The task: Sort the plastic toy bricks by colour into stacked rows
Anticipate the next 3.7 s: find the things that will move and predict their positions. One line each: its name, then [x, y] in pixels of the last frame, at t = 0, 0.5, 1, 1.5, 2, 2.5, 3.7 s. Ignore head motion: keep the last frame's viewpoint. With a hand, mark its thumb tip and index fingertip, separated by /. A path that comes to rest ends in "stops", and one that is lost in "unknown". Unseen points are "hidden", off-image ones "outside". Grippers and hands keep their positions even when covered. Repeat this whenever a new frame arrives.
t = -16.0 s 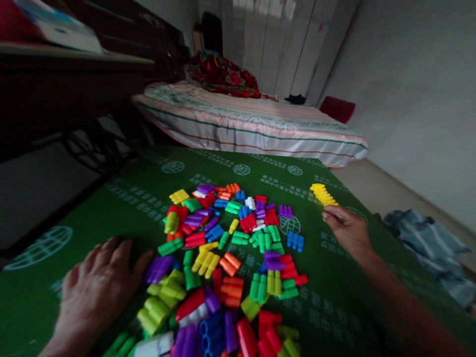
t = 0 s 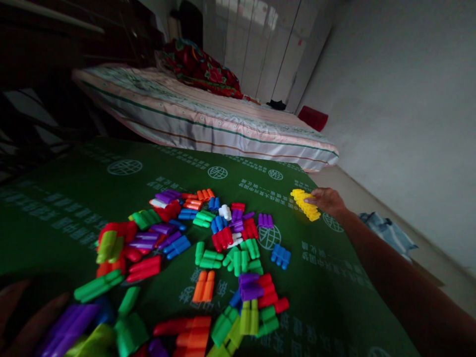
right hand: [306, 200]/[310, 200] [314, 192]/[318, 201] [324, 284]/[318, 285] outside outside outside outside

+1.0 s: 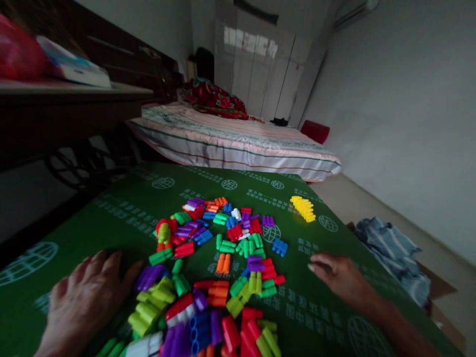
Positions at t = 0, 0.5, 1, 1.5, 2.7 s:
right hand: [311, 264]/[308, 267] outside outside outside outside

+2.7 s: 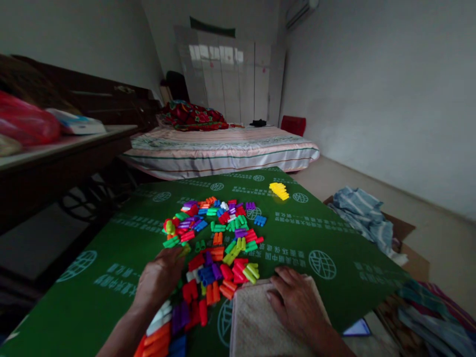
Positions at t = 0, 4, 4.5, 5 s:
right hand: [275, 292]/[270, 284] [244, 257]/[240, 259] [240, 260]/[238, 257] [238, 261]/[236, 256]

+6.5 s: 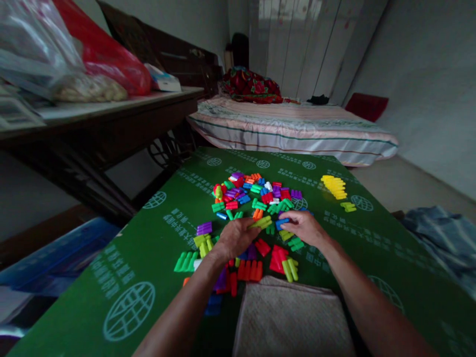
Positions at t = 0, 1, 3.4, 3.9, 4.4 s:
lime green brick: [263, 223] [253, 229] [352, 210] [350, 216] [350, 216]
small lime green brick: hidden [310, 230] [351, 211] stops
left hand: [260, 229]/[255, 237] [256, 234]/[255, 227] unknown
right hand: [279, 228]/[275, 220] [307, 232]/[308, 227] [353, 216]/[361, 203] [279, 242]/[271, 240] [251, 255]/[245, 260]

